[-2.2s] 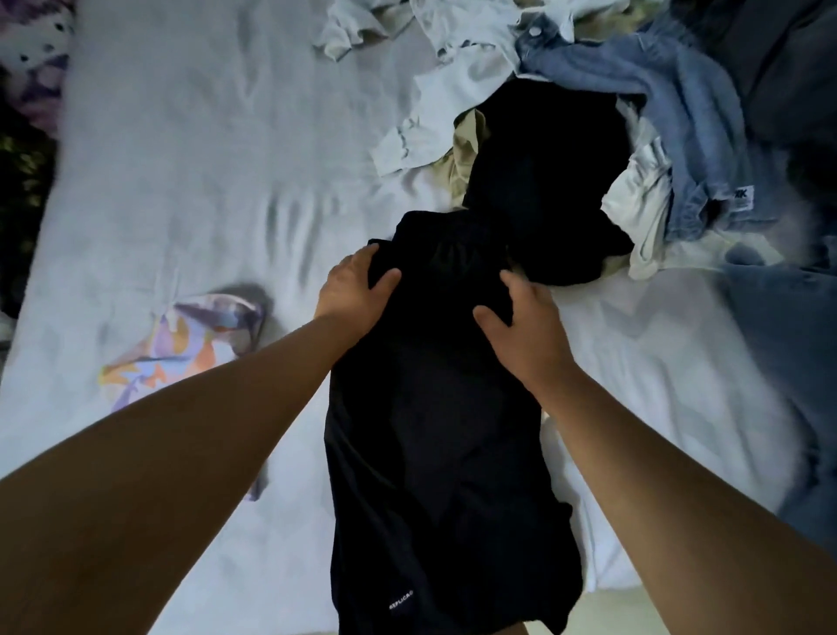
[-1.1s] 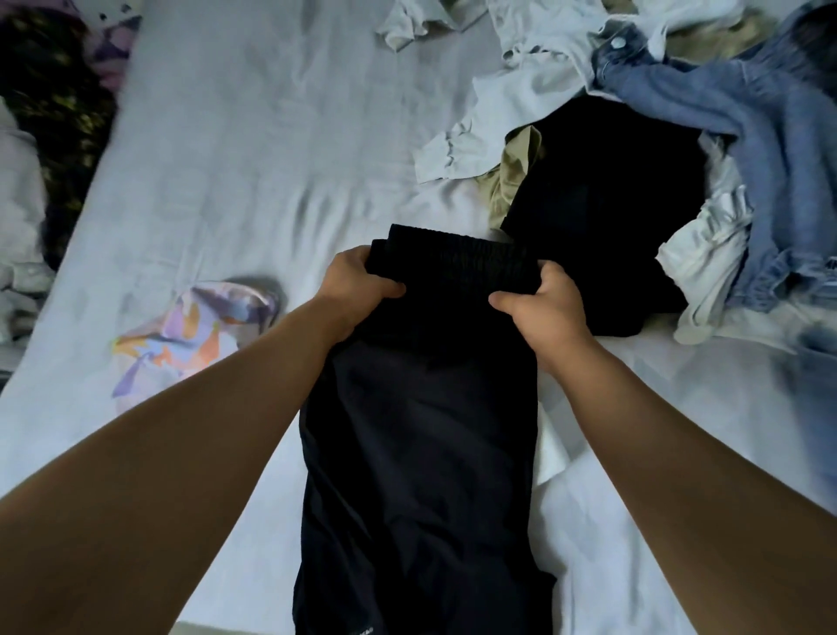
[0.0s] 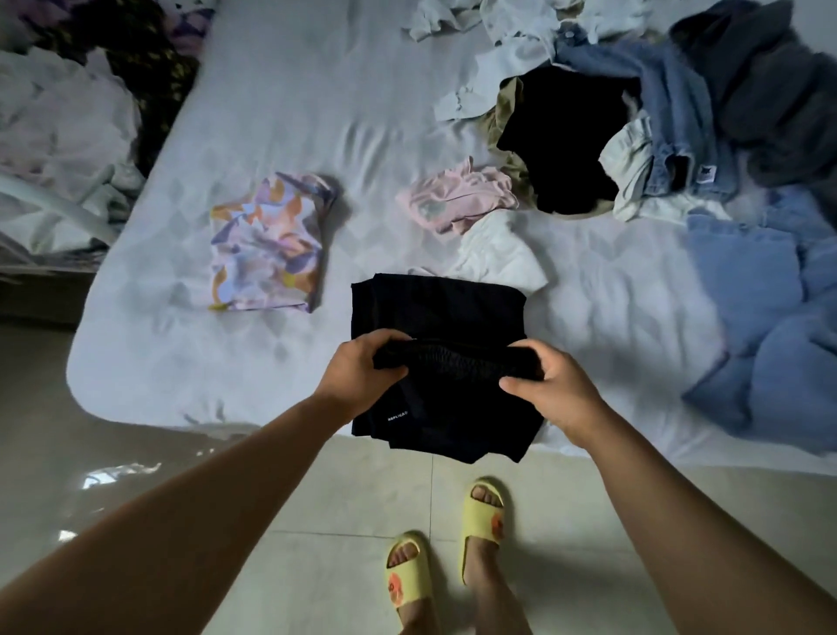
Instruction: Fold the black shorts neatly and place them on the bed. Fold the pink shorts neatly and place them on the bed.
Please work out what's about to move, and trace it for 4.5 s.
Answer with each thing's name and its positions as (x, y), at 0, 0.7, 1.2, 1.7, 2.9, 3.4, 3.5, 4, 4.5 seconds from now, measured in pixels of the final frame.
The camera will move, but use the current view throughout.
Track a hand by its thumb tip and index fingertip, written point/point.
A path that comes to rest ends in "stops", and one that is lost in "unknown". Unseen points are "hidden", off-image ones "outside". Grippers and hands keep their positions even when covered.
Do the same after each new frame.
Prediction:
black shorts: (447, 364) (442, 369) (440, 374) (346, 248) (298, 130) (291, 128) stops
pink patterned shorts: (458, 198) (458, 198) (458, 198) (458, 198) (458, 198) (458, 198) (476, 190) (497, 186) (600, 87)
left hand: (402, 370)/(412, 342) (405, 352)/(390, 322) (405, 375)/(396, 320) (294, 246)/(277, 179) (283, 134)/(285, 122) (438, 199)/(445, 184) (455, 201)/(458, 184) (494, 187)/(487, 173) (618, 66)/(612, 47)
right hand: (500, 381)/(500, 354) (482, 369)/(496, 330) (493, 375)/(468, 333) (399, 228)/(377, 176) (353, 140)/(363, 122) (477, 213)/(480, 211) (495, 226)/(497, 221) (534, 208)/(542, 201) (631, 45)/(621, 27)

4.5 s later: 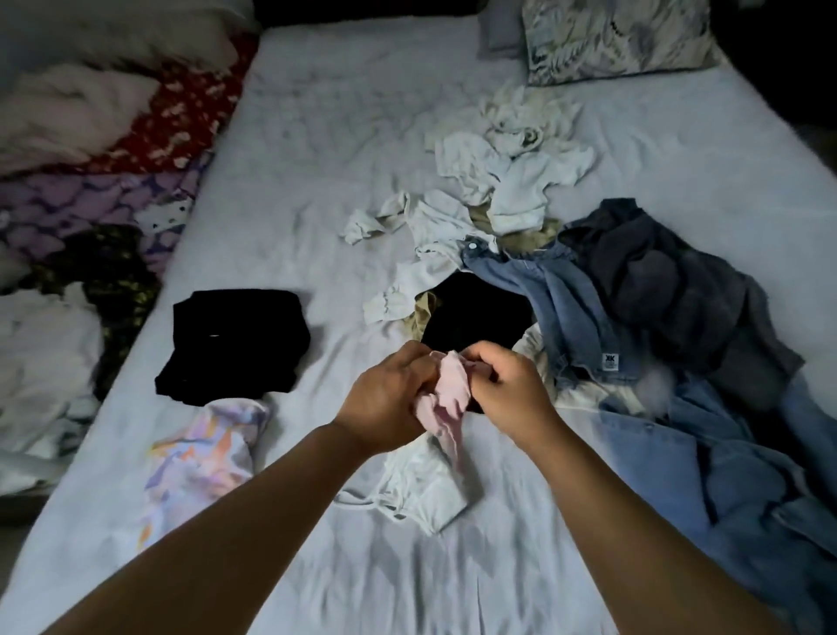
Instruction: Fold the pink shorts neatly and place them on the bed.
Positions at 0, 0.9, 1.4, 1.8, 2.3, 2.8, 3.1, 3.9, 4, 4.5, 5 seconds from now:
pink patterned shorts: (447, 399) (477, 467) (506, 550) (506, 543) (506, 548) (495, 526) (493, 526) (486, 491) stops
white garment with thin straps: (418, 484) (418, 484) (418, 484) (418, 484) (418, 484) (355, 424) (356, 460) stops
left hand: (447, 405)/(446, 377) (385, 437)/(376, 435) (442, 528)/(448, 512) (486, 484)/(481, 468) (502, 480)/(477, 475) (411, 442)/(385, 445) (441, 483)/(425, 474) (492, 566)/(480, 496) (489, 581)/(481, 518) (501, 585)/(493, 572) (522, 487)/(522, 454)
right hand: (465, 369)/(451, 361) (606, 406)/(600, 411) (598, 531)/(598, 516) (542, 489)/(563, 490) (551, 498)/(549, 496) (532, 444)/(529, 415) (524, 450)/(551, 424) (526, 487)/(563, 492) (528, 492)/(547, 495) (561, 517)/(575, 501) (554, 514)/(570, 513)

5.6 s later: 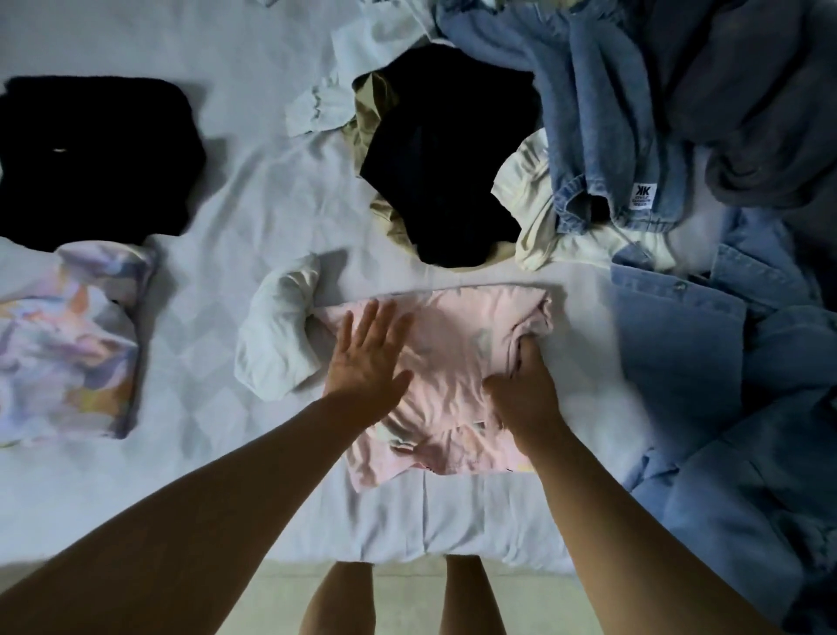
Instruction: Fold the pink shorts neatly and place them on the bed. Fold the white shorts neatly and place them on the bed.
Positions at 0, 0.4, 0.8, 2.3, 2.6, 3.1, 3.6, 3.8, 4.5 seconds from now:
pink patterned shorts: (442, 382) (336, 378) (334, 392) outside outside outside (9, 333) stops
white garment with thin straps: (277, 330) (277, 330) (277, 330) (277, 330) (277, 330) (277, 330) (273, 322) (258, 324) (314, 297)
left hand: (412, 363)/(406, 302) (289, 386)/(280, 314) (317, 403)/(327, 378) (24, 332)/(13, 270) outside (2, 402)/outside (110, 393)/(131, 369) (178, 396)/(183, 347) (272, 283)/(288, 280)
right hand: (488, 382)/(500, 330) (339, 400)/(344, 323) (396, 383)/(409, 354) (68, 312)/(27, 214) outside (86, 419)/(123, 346) (249, 372)/(263, 345) (243, 350)/(248, 335) (274, 245)/(354, 180)

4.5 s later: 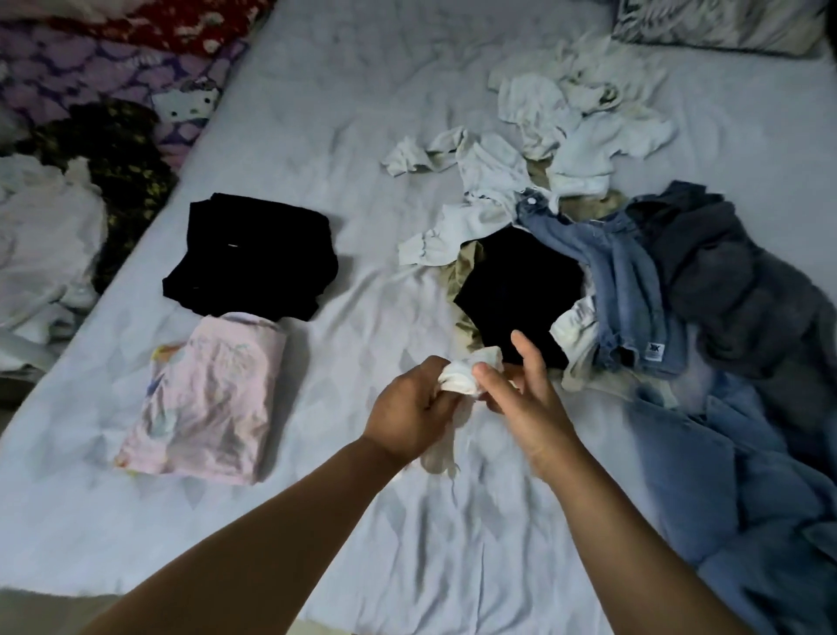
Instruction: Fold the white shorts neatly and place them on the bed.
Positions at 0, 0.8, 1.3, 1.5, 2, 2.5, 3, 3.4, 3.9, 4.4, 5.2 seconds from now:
white garment with thin straps: (460, 393) (642, 395) (655, 354) (650, 350) (535, 313) (482, 304) (433, 253) (401, 262) (378, 192) (356, 371) (362, 406)
left hand: (460, 383)/(457, 380) (586, 312)/(589, 348) (637, 302)/(599, 288) (547, 270)/(519, 252) (374, 285)/(388, 273) (339, 219)/(341, 234) (295, 186)/(301, 197) (277, 185)/(280, 196) (259, 113)/(265, 129) (283, 377)/(282, 398) (299, 403)/(297, 393)
right hand: (473, 363)/(504, 328) (648, 367)/(621, 354) (638, 322)/(673, 337) (715, 339)/(719, 344) (636, 299)/(630, 293) (584, 282)/(568, 261) (527, 243)/(533, 237) (515, 258)/(552, 249) (529, 111)/(550, 107) (460, 406)/(472, 399) (432, 403)/(441, 406)

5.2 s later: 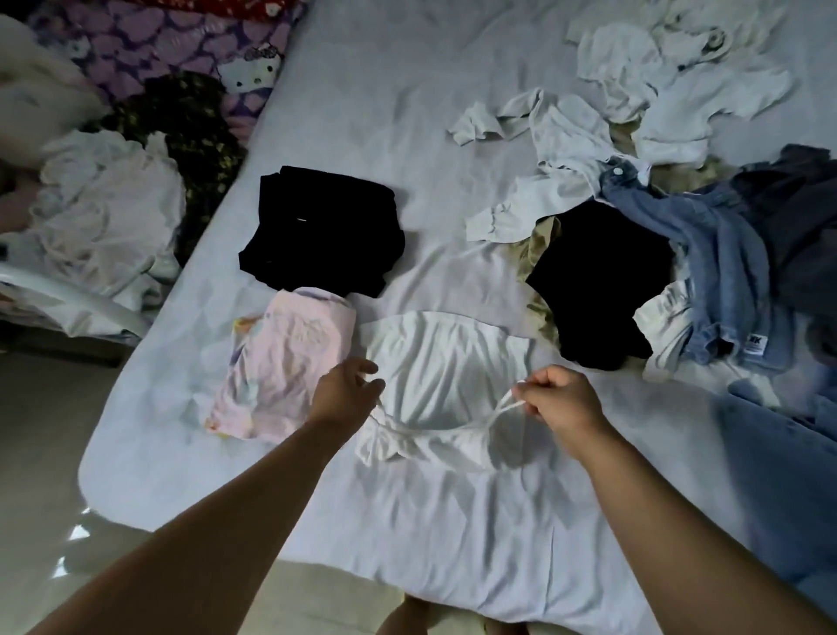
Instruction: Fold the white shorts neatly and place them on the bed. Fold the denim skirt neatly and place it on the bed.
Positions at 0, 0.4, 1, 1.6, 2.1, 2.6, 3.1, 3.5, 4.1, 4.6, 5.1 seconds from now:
white garment with thin straps: (445, 390) (447, 382) (446, 381) (467, 426) (432, 419) (424, 419) (433, 419) (377, 367) (289, 365) stops
left hand: (377, 382)/(375, 371) (389, 383)/(382, 365) (382, 388)/(374, 396) (425, 453)/(424, 426) (391, 430)/(395, 411) (365, 426)/(367, 399) (395, 439)/(404, 395) (334, 386)/(323, 326) (269, 387)/(272, 359) (450, 341)/(453, 329) (594, 320)/(590, 297)
right hand: (512, 390)/(522, 394) (500, 389)/(511, 387) (503, 404)/(511, 414) (529, 446)/(554, 440) (468, 417)/(466, 373) (433, 419)/(445, 393) (437, 434)/(435, 394) (375, 372)/(379, 318) (331, 382)/(345, 368) (527, 348)/(534, 341) (674, 331)/(677, 321)

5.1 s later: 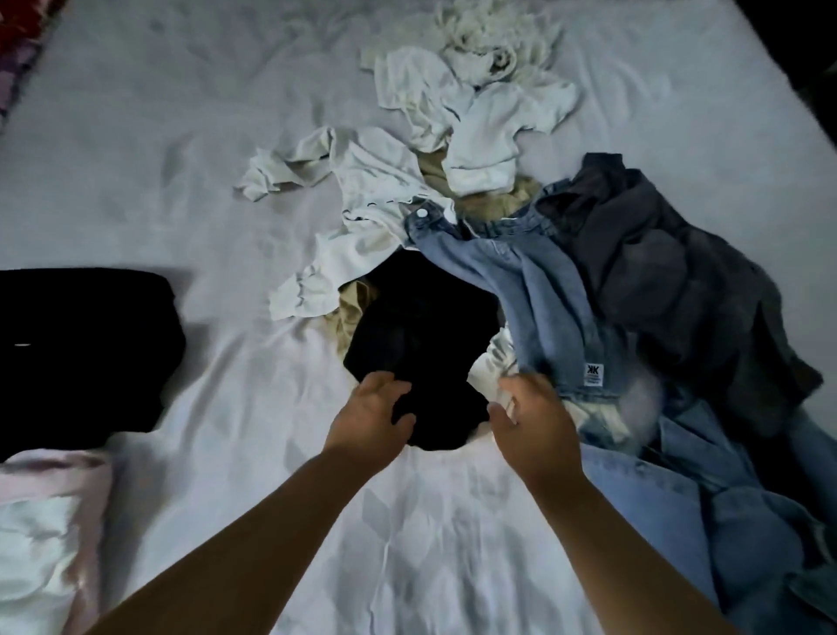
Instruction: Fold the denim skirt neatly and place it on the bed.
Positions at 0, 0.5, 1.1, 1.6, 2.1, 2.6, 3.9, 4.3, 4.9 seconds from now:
blue denim skirt: (536, 288) (535, 295) (539, 338) (508, 478) (411, 622) (400, 543) outside outside outside
left hand: (412, 409)/(408, 376) (456, 379)/(452, 352) (449, 410)/(447, 323) (382, 507)/(417, 487) outside (339, 481)/(346, 449) (101, 607)/outside unknown
right hand: (497, 404)/(501, 388) (531, 317)/(553, 312) (536, 421)/(554, 432) outside outside (400, 455)/(416, 412) outside outside unknown

